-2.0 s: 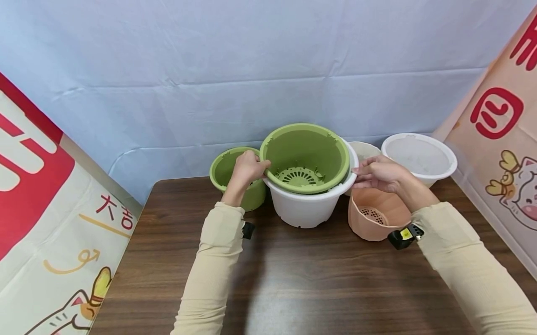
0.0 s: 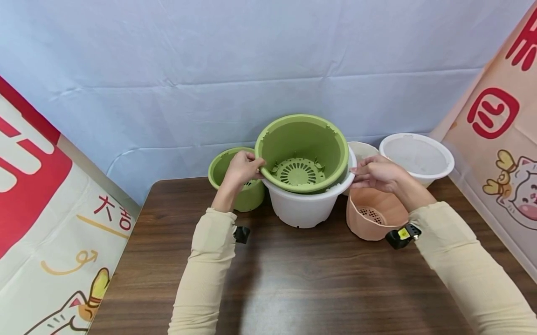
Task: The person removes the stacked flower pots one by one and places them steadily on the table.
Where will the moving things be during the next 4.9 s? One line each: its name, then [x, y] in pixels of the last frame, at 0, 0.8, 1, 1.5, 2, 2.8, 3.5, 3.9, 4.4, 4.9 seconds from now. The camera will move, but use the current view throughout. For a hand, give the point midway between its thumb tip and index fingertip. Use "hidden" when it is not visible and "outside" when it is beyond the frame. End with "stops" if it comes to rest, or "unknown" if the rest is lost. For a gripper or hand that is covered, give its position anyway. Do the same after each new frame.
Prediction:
large green plastic flower pot: [302, 155] [303, 152] [302, 149] [299, 141] [291, 131] [242, 127] [204, 139] [182, 146] [163, 155] [155, 163]
left hand: [270, 164] [268, 160] [266, 158] [255, 153] [243, 147] [201, 151] [169, 165] [151, 173] [134, 183] [126, 190]

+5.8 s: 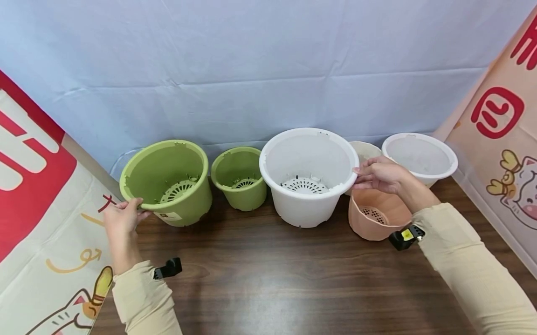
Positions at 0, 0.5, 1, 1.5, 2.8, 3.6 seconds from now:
large green plastic flower pot: [168, 182] [172, 189] [176, 190] [178, 188] [180, 182] [180, 182]
left hand: [148, 199] [155, 204] [160, 205] [160, 201] [162, 194] [162, 195]

